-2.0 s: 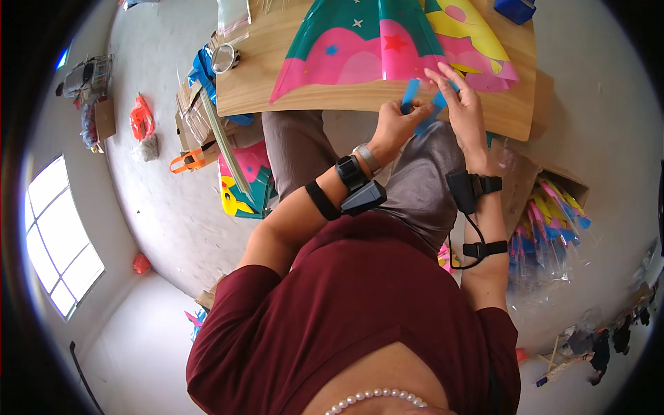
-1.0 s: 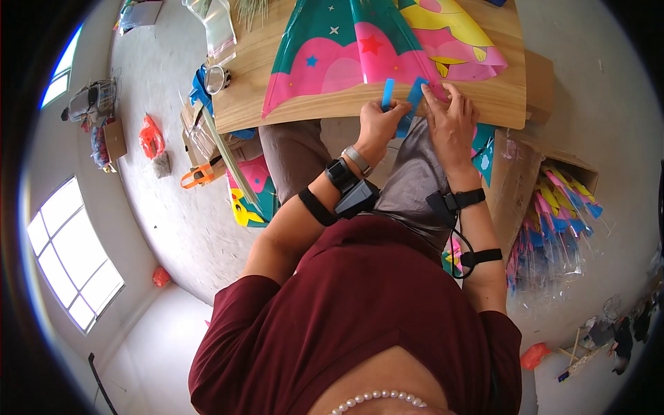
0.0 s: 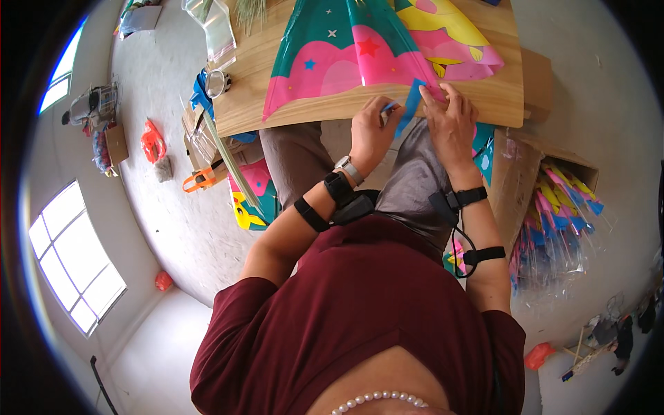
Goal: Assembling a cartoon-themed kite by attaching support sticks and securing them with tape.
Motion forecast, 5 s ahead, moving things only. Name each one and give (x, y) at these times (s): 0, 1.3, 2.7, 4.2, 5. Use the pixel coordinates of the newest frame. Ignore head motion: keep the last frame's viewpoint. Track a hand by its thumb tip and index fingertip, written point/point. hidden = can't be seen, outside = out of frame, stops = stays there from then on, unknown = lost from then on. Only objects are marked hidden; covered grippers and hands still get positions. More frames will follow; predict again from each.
blue plastic ribbon tail: (387, 108) hidden hidden (362, 113) hidden
left hand: (399, 112)/(394, 108) (393, 115)/(414, 91) stops
right hand: (430, 110)/(424, 89) (431, 111)/(438, 82) (439, 115)/(425, 87) outside outside

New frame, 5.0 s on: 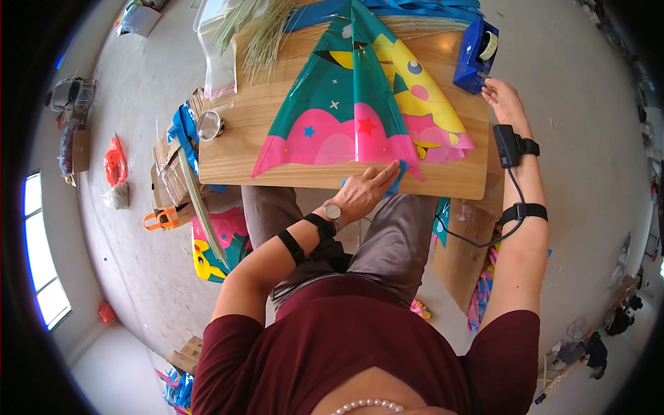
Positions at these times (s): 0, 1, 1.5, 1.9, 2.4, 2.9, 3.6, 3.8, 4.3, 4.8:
blue plastic ribbon tail: (397, 181) (398, 178) (399, 177) (399, 177) (398, 180) (398, 178) (392, 184) (386, 188) stops
piece of clear tape: (483, 81) (481, 91) (431, 147) (415, 166) (409, 163) (416, 161) stops
right hand: (486, 78)/(486, 80) (486, 95)/(482, 97) (439, 147)/(438, 144) (428, 164)/(420, 163) (422, 162)/(412, 161) (429, 161)/(422, 158) (419, 177)/(432, 160) stops

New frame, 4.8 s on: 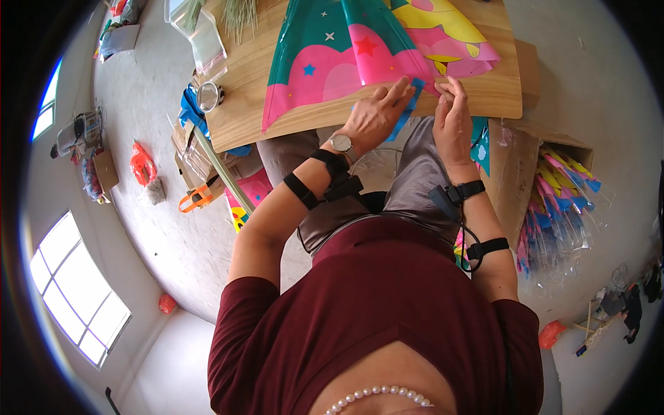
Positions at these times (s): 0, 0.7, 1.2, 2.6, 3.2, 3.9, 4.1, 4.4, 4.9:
piece of clear tape: (438, 82) (438, 82) (445, 82) (444, 80) (444, 80) (422, 81) stops

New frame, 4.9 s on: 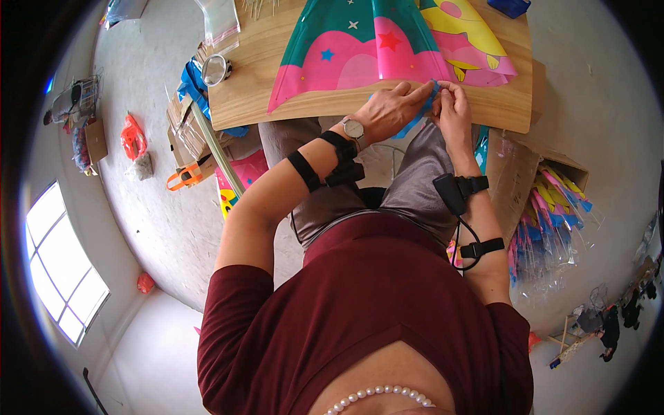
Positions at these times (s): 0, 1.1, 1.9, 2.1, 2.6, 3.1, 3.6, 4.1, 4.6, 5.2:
blue plastic ribbon tail: (420, 113) (417, 116) (433, 113) (434, 112) (428, 109) stops
blue plastic ribbon tail: hidden hidden hidden hidden hidden (361, 123) (338, 129) (330, 126) (324, 121) (315, 108)
left hand: (408, 111)/(427, 94) (407, 108)/(427, 89) (411, 117)/(435, 94) (413, 117)/(437, 94) (417, 115)/(432, 93) (360, 124)/(361, 123) (336, 116)/(354, 120) (321, 114)/(343, 115) (314, 113)/(338, 114) (312, 105)/(327, 113)
right hand: (442, 88)/(437, 84) (435, 77)/(465, 65) (434, 74)/(465, 65) (433, 70)/(463, 65) (432, 70)/(461, 60) (438, 75)/(450, 70) (442, 64)/(451, 61) (322, 93)/(333, 98) (319, 89)/(328, 88) (304, 84)/(311, 79)

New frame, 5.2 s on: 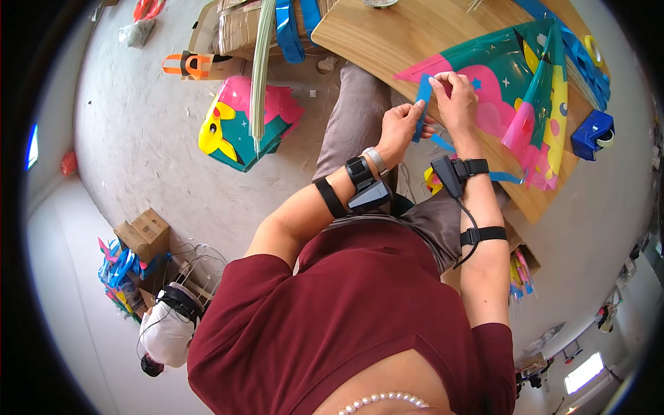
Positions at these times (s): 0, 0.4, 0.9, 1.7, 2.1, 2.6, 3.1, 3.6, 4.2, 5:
blue plastic ribbon tail: (421, 105) (419, 106) (417, 106) (415, 102) (412, 100) (408, 97) (398, 96) (396, 96) (402, 98) (404, 97)
left hand: (423, 102)/(426, 116) (420, 95)/(420, 108) (423, 83)/(416, 91) (419, 84)/(412, 93) (417, 82)/(412, 92) (414, 79)/(407, 87) (405, 76)/(401, 84) (404, 77)/(399, 86) (409, 79)/(405, 85) (410, 80)/(406, 83)
right hand: (431, 79)/(437, 80) (428, 80)/(435, 81) (427, 79)/(435, 80) (437, 74)/(440, 74) (437, 71)/(438, 69) (489, 96)/(488, 90) (564, 179)/(563, 173) (496, 135)/(496, 123) (412, 110)/(429, 83) unknown

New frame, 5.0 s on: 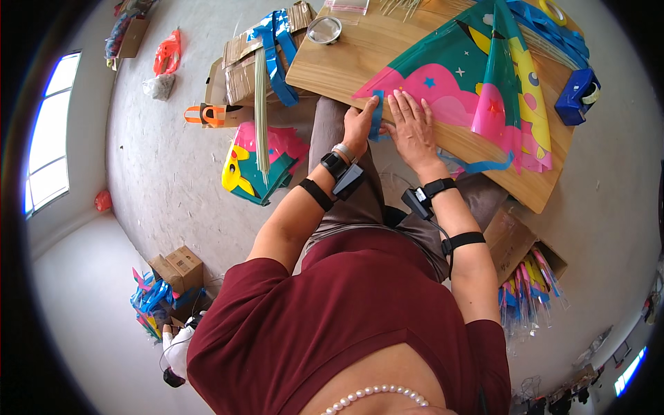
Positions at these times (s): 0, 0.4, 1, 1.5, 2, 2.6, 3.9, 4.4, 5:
blue plastic ribbon tail: (377, 115) (376, 115) (379, 113) (370, 118) (370, 117) (369, 117) (383, 113) (387, 111) (389, 109)
piece of clear tape: hidden hidden hidden hidden (577, 115) (573, 118) (430, 83) (387, 91) (388, 88)

